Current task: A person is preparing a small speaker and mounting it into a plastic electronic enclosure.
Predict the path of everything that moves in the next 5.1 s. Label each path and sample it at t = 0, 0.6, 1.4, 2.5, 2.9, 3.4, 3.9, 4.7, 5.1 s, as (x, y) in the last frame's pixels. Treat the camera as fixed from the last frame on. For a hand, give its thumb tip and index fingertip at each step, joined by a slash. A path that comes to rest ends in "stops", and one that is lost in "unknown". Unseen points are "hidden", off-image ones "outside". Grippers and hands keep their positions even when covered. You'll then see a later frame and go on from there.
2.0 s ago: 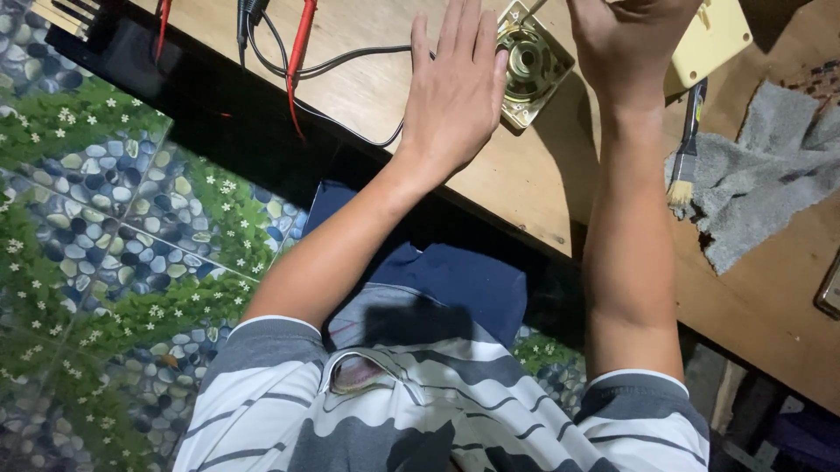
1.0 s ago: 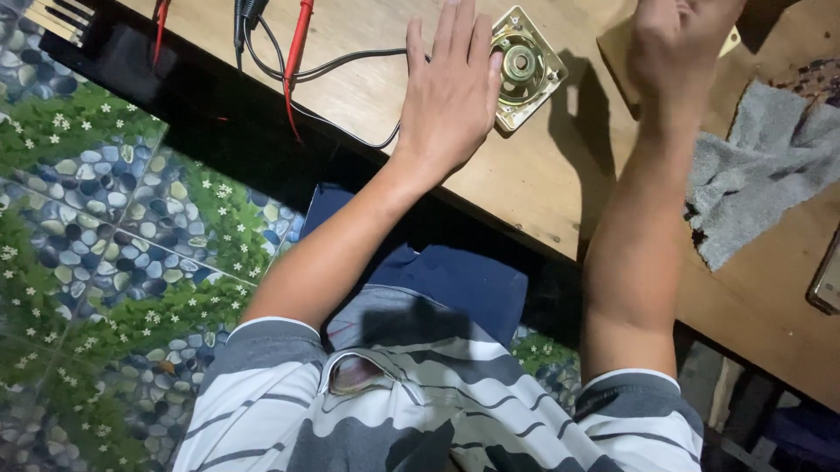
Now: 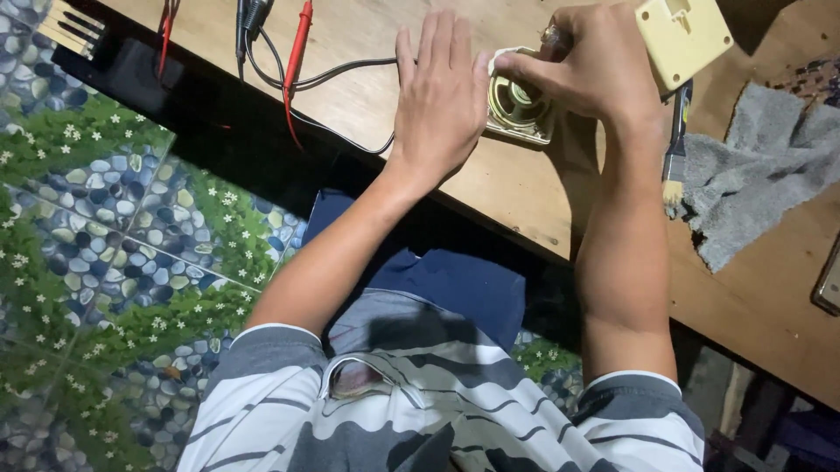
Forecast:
small round speaker in square cream plastic housing: (520, 96) (518, 94) (521, 91) (524, 78) (509, 65) (512, 70) (511, 73) (512, 77) (517, 83)
screwdriver with translucent handle: (554, 39) (573, 14) hidden hidden (581, 17) (566, 21) (555, 22) (548, 23) (544, 20)
left hand: (483, 63)/(459, 21) (470, 58)/(468, 49) (529, 121)/(498, 75) (515, 132)/(479, 65) (456, 87)/(450, 26) (487, 129)/(458, 29) (532, 112)/(464, 35) (534, 115)/(465, 34) (528, 122)/(472, 39)
right hand: (500, 64)/(548, 62) (566, 12)/(573, 2) (544, 0)/outside (553, 13)/(554, 12) (560, 25)/(568, 18) (542, 28)/(548, 18) (530, 27)/(534, 24) (520, 27)/(530, 17) (509, 29)/(527, 13)

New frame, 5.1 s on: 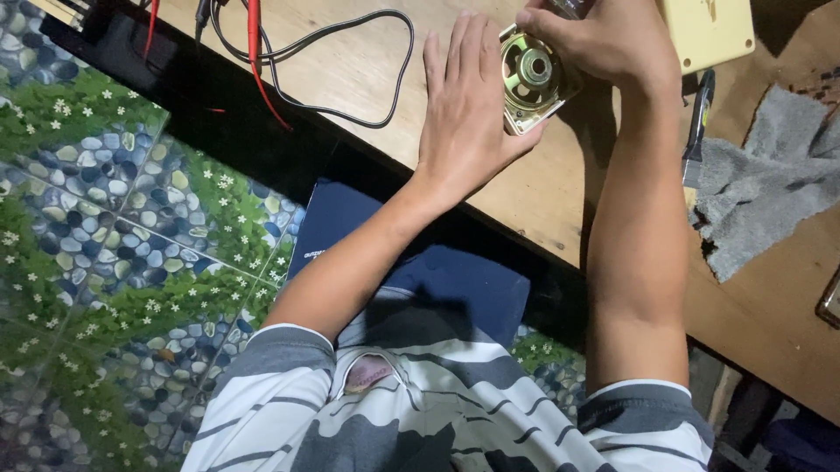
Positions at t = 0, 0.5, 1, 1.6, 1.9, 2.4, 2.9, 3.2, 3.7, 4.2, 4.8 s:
small round speaker in square cream plastic housing: (533, 73) (524, 54) (518, 66) (514, 67) (507, 72) stops
screwdriver with translucent handle: (566, 7) (582, 6) (598, 6) (571, 9) (572, 14) (587, 6) (573, 10) (565, 11) stops
left hand: (542, 115)/(489, 25) (538, 56)/outside (531, 39)/(477, 1) (475, 61)/outside (471, 41)/outside (463, 66)/(456, 9) (466, 68)/(462, 15) (466, 68)/(463, 14) (467, 67)/(463, 21) (466, 68)/(463, 27) (502, 70)/(463, 12)
right hand: (528, 15)/outside outside outside (549, 16)/(561, 4) (554, 26)/(566, 3) (551, 9)/outside (534, 20)/(537, 8) (532, 24)/(533, 11) (528, 24)/(533, 11) (530, 22)/(533, 9) (527, 23)/(542, 12)

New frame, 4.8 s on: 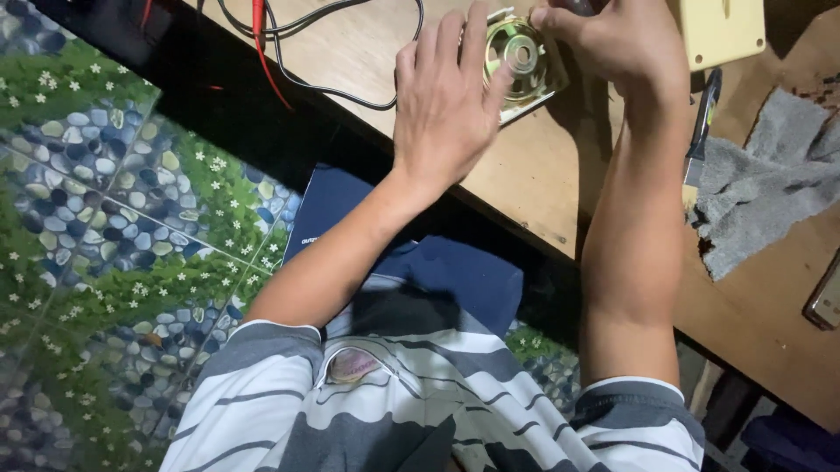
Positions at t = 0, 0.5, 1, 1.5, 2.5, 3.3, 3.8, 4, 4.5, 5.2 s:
screwdriver with translucent handle: (577, 5) (572, 8) (563, 11) (557, 8) (562, 6) (585, 8) outside outside outside (562, 4)
left hand: (512, 65)/(476, 3) (543, 98)/(474, 7) (530, 101)/(470, 11) (533, 98)/(470, 10) (531, 100)/(471, 14) (539, 100)/(468, 17) (540, 102)/(469, 17) (535, 104)/(466, 20) (533, 105)/(473, 17) (529, 106)/(472, 13)
right hand: (537, 18)/(553, 7) (535, 22)/(547, 6) (541, 19)/(548, 1) (536, 12)/(552, 9) (537, 15)/(554, 5) (550, 1)/(566, 5) outside outside outside outside

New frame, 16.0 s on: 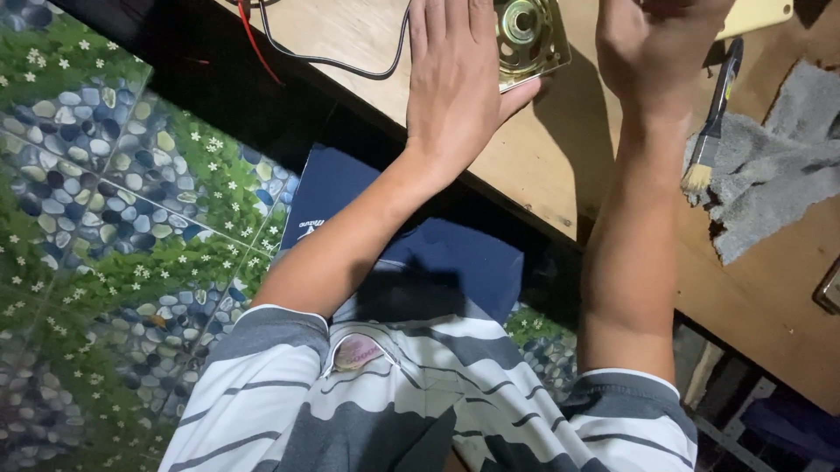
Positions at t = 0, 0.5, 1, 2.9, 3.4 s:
small round speaker in square cream plastic housing: (522, 34) (521, 35) (521, 40) (547, 67) (551, 69)
left hand: (539, 75)/outside (537, 79)/outside (539, 80)/outside (464, 72)/outside (558, 151)/(504, 8)

